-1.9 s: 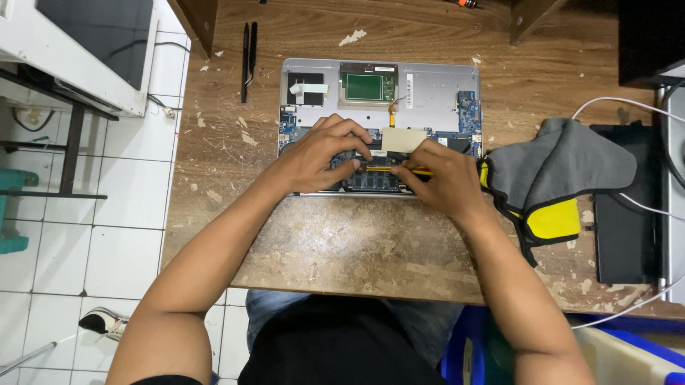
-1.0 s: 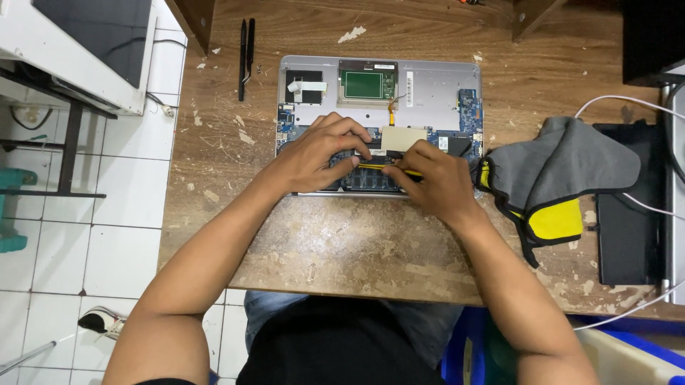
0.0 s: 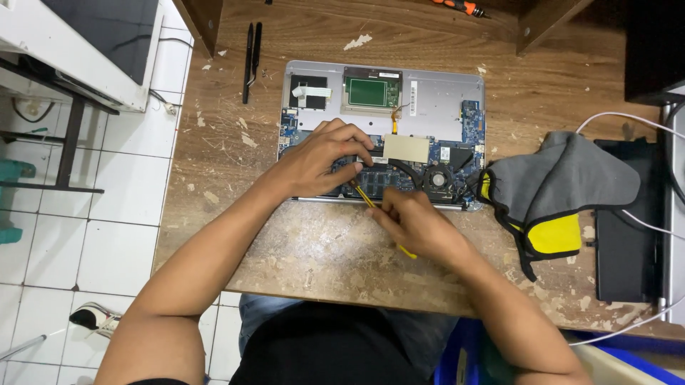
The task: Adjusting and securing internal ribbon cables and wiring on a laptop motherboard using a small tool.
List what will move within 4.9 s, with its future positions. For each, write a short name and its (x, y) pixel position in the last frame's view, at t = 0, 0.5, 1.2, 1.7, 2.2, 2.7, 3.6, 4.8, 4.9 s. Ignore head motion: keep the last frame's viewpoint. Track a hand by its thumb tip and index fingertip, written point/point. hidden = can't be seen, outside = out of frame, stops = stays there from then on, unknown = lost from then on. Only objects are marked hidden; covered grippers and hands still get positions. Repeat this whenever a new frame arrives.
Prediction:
yellow and red toothbrush: (380, 215) (368, 225) (357, 235) (355, 231) (357, 234) (358, 227) (362, 222) (360, 217) (360, 217)
left hand: (361, 166)/(367, 167) (361, 170)/(368, 167) (362, 190)/(373, 171) (365, 186)/(372, 169) (363, 188)/(374, 170) (363, 183)/(373, 170) (364, 178)/(373, 169) (363, 171)/(370, 163) (362, 171)/(369, 163)
right hand: (374, 217)/(386, 221) (363, 221)/(364, 217) (351, 223)/(348, 245) (353, 217)/(346, 238) (353, 220)/(346, 241) (356, 216)/(351, 236) (355, 226)/(356, 232) (355, 228)/(364, 240) (355, 227)/(363, 239)

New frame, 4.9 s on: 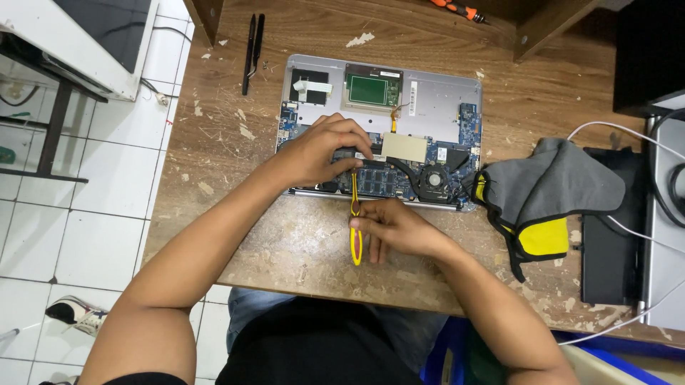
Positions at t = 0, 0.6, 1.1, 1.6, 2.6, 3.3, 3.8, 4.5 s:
yellow and red toothbrush: (355, 213) (354, 229) (354, 220) (353, 221) (353, 220) (354, 207) (354, 233) (352, 220)
left hand: (360, 167)/(367, 160) (357, 183)/(368, 165) (358, 189)/(370, 166) (357, 193)/(371, 166) (358, 189)/(370, 166) (362, 176)/(371, 167) (357, 202)/(370, 169) (358, 189)/(371, 166)
right hand: (351, 223)/(358, 236) (352, 241)/(360, 250) (351, 229)/(353, 239) (350, 232)/(355, 242) (351, 229)/(355, 240) (352, 217)/(354, 227) (352, 243)/(358, 253) (351, 229)/(351, 241)

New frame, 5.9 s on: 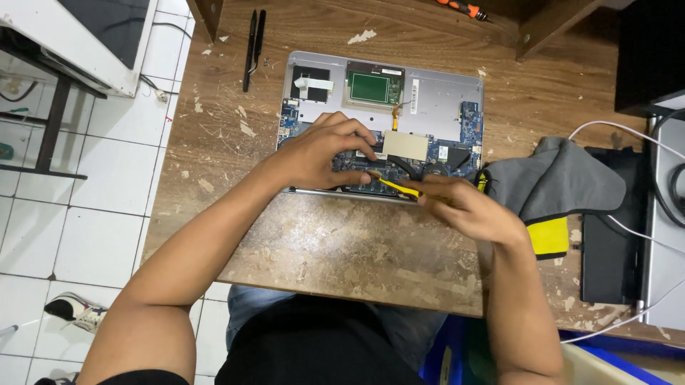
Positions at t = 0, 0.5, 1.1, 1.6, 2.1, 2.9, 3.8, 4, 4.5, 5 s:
yellow and red toothbrush: (415, 192) (421, 191) (414, 192) (412, 192) (408, 190) (405, 190) (401, 192) (399, 192) (405, 192) (419, 191)
left hand: (368, 184)/(369, 164) (364, 183)/(368, 162) (355, 179)/(367, 162) (355, 183)/(368, 163) (357, 183)/(368, 163) (361, 179)/(370, 161) (360, 182)/(370, 163) (361, 192)/(370, 165) (367, 196)/(370, 164) (367, 181)/(368, 164)
right hand: (422, 197)/(400, 189) (427, 194)/(423, 193) (425, 195)/(420, 189) (419, 193)/(425, 191) (417, 192)/(418, 190) (413, 193)/(408, 188) (407, 195)/(404, 190) (405, 196)/(402, 190) (411, 196)/(407, 189) (425, 195)/(422, 188)

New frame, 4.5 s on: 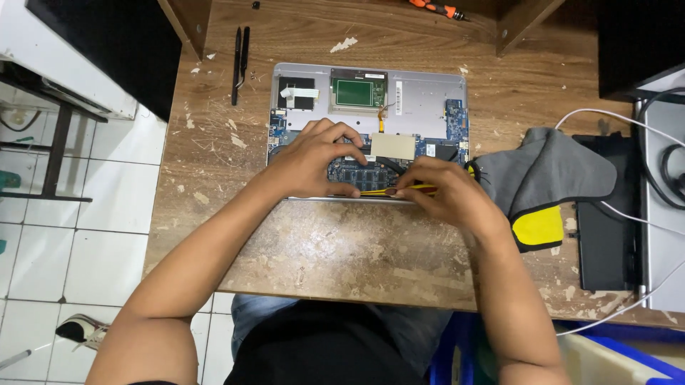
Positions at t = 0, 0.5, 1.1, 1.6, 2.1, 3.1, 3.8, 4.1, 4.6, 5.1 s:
yellow and red toothbrush: (395, 191) (409, 190) (410, 178) (391, 174) (396, 170) (422, 167) (396, 172) (401, 173) (421, 173) (408, 172)
left hand: (358, 198)/(360, 167) (357, 183)/(357, 167) (358, 169)/(356, 165) (358, 162)/(352, 165) stops
right hand: (401, 195)/(397, 189) (415, 193)/(412, 187) (416, 184)/(417, 175) (387, 174)/(396, 173) (393, 172)/(406, 176) (422, 170)/(434, 167) (394, 172)/(410, 177) (401, 175)/(416, 180) (419, 178)/(434, 177) (407, 173)/(422, 174)

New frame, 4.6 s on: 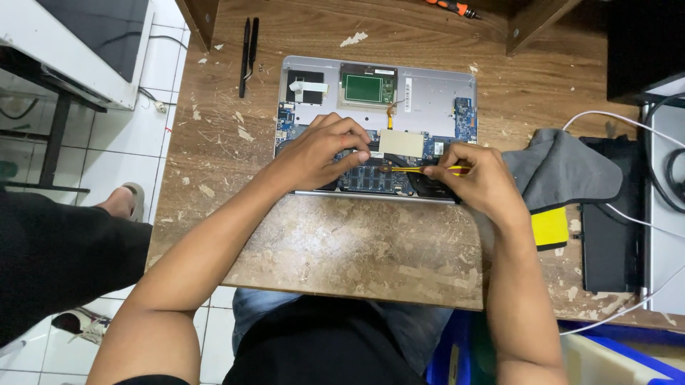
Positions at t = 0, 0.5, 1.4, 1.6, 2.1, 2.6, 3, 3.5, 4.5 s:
yellow and red toothbrush: (430, 170) (417, 168) (377, 210) (364, 214) (357, 230) (357, 210) (356, 218) (357, 211) (355, 228)
left hand: (368, 156)/(362, 159) (367, 156)/(361, 158) (365, 170)/(364, 156) (364, 175)/(365, 154) (359, 192)/(367, 160) (364, 171)/(364, 155) (364, 178)/(365, 156) (366, 172)/(364, 154) (361, 186)/(366, 157)
right hand: (428, 175)/(443, 174) (416, 170)/(431, 171) (375, 209)/(365, 197) (362, 212)/(356, 214) (356, 227)/(352, 230) (352, 217)/(352, 213) (355, 218)/(353, 218) (356, 212)/(352, 212) (354, 225)/(350, 227)

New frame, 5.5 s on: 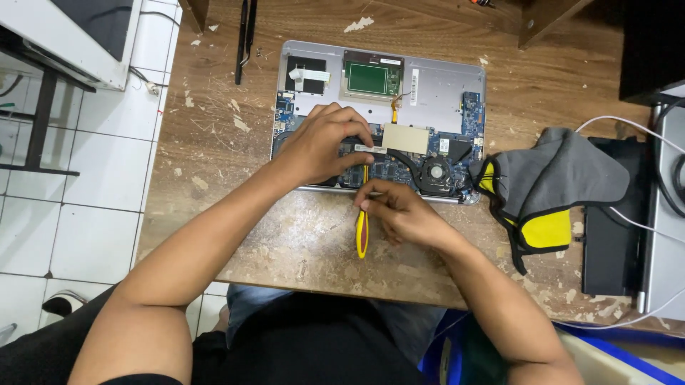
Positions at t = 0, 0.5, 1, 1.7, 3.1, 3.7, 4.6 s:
yellow and red toothbrush: (364, 205) (362, 206) (361, 206) (361, 216) (358, 211) (357, 205) (356, 219)
left hand: (368, 163)/(367, 149) (366, 164)/(368, 148) (363, 162)/(370, 149) (365, 171)/(371, 150) (368, 179)/(369, 150) (370, 168)/(369, 152) (366, 186)/(370, 151)
right hand: (366, 205)/(358, 206) (366, 205)/(361, 206) (364, 206)/(356, 210) (363, 215)/(354, 222) (358, 214)/(351, 217) (359, 205)/(350, 206) (355, 219)/(349, 226)

